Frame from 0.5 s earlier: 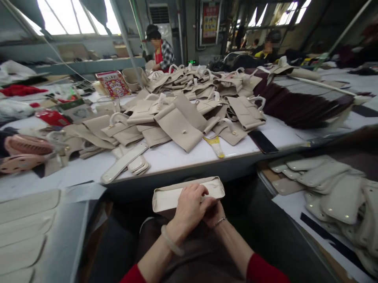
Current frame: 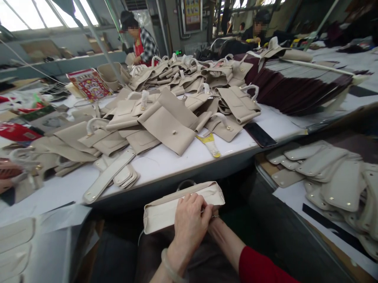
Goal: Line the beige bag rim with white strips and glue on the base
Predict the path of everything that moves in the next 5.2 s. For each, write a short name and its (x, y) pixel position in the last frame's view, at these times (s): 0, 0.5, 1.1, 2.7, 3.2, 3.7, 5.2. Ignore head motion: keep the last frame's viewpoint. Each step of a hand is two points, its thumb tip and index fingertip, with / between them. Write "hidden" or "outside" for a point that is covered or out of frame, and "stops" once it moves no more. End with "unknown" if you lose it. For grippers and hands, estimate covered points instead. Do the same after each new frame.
beige handbag with white bottom insert: (182, 207) (183, 206) (186, 203) (196, 205) (190, 207) (185, 208) (189, 213)
left hand: (209, 205)/(206, 212) (209, 204)/(207, 211) (197, 213)/(198, 216) unknown

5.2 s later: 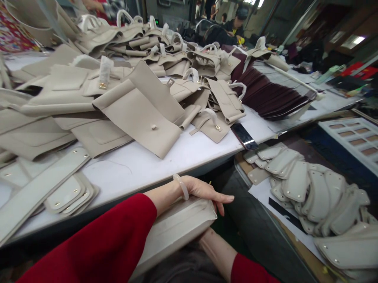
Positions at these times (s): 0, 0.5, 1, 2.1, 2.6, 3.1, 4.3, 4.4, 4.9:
yellow scraper with wrapped handle: hidden (228, 217) (227, 243) (209, 233) (210, 262) (216, 201) (198, 185) (206, 187) (220, 196)
left hand: (234, 200)/(225, 220) (219, 223)/(225, 218) (216, 221)/(226, 206) (212, 218)/(224, 183) (213, 192)/(210, 188) (207, 200)/(201, 209) (213, 220)/(208, 199) (212, 217)/(208, 196) (206, 202)/(200, 184)

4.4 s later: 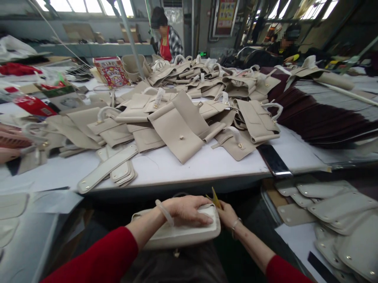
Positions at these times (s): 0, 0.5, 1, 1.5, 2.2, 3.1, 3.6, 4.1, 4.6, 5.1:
beige handbag with white bottom insert: (176, 231) (176, 230) (176, 229) (176, 230) (175, 230) hidden hidden (171, 225) (155, 229) (161, 232)
yellow scraper with wrapped handle: (217, 202) (227, 213) (223, 206) (223, 208) (222, 217) (183, 214) (144, 212) (141, 209) (143, 209) (149, 219)
left hand: (211, 226)/(215, 209) (210, 211)/(209, 195) (210, 209)/(200, 184) (209, 209)/(205, 211) (210, 209)/(205, 214) unknown
right hand: (211, 201)/(211, 205) (216, 198)/(226, 206) (209, 193)/(218, 197) (207, 195)/(216, 197) (209, 198)/(217, 203) (172, 200)/(184, 206) (129, 201)/(146, 202) (118, 212)/(137, 206) (119, 213)/(137, 206) (126, 215)/(145, 212)

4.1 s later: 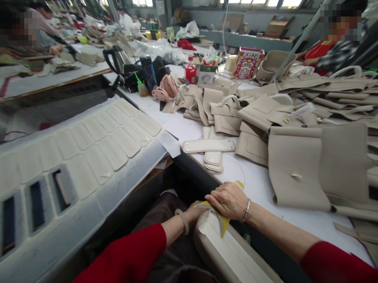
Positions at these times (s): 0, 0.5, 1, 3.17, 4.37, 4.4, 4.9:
beige handbag with white bottom insert: (230, 253) (235, 255) (240, 267) (250, 273) (259, 282) stops
yellow scraper with wrapped handle: (223, 214) (224, 216) (224, 229) (186, 250) (192, 253) (192, 254) (198, 254)
left hand: (215, 200)/(215, 206) (213, 217)/(216, 215) (212, 215)/(215, 221) unknown
right hand: (207, 197)/(216, 203) (208, 199)/(217, 204) (211, 206)/(219, 216) (202, 235)/(187, 227) (210, 246)/(190, 245) (209, 248)/(189, 248) (218, 248)/(193, 261)

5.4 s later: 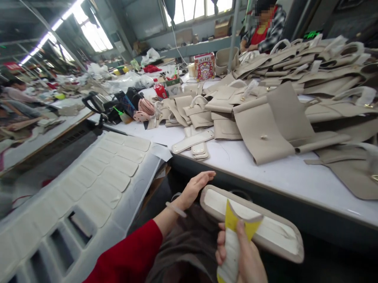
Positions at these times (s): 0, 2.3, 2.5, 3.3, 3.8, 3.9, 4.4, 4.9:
beige handbag with white bottom insert: (253, 224) (253, 224) (251, 224) (241, 220) stops
yellow scraper with wrapped handle: (236, 236) (326, 176) stops
oval beige base panel with studs: (193, 141) (193, 141) (193, 141) (194, 139) (247, 162) (250, 196) (246, 225) (244, 219)
right hand: (238, 220)/(221, 225) outside outside (181, 145)/(180, 143) (269, 160)/(268, 158) (305, 208)/(299, 202) (319, 253)/(308, 260) (302, 235)/(301, 252)

